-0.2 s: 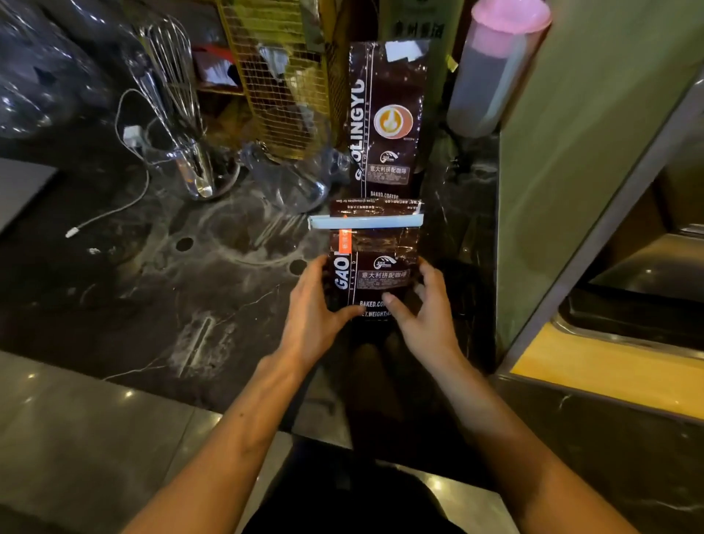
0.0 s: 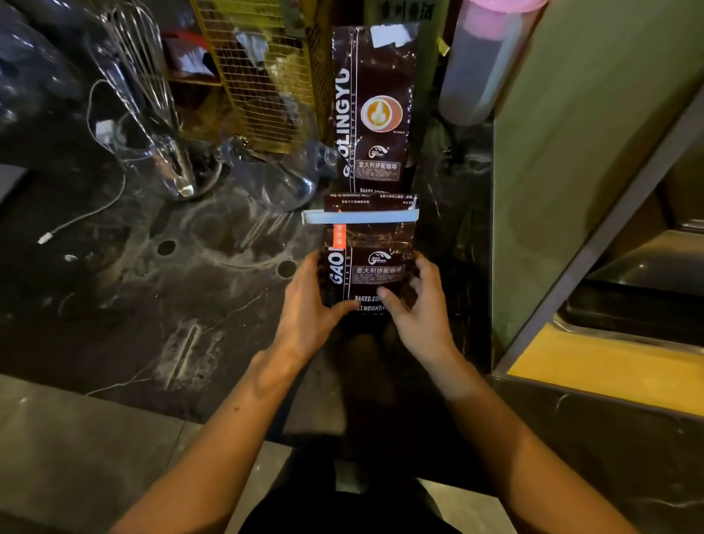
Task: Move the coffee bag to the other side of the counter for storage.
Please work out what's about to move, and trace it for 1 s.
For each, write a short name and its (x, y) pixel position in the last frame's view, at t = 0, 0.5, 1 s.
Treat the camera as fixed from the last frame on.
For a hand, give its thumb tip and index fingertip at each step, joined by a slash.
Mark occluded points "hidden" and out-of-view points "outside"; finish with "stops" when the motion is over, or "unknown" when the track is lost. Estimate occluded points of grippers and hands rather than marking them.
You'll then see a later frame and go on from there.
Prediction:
brown coffee bag with blue clip: (368, 254) (372, 208) (373, 212)
left hand: (360, 300)/(331, 248) (358, 249)/(337, 202) (359, 252)/(335, 203)
right hand: (378, 289)/(404, 249) (378, 238)/(408, 209) (380, 248)/(410, 214)

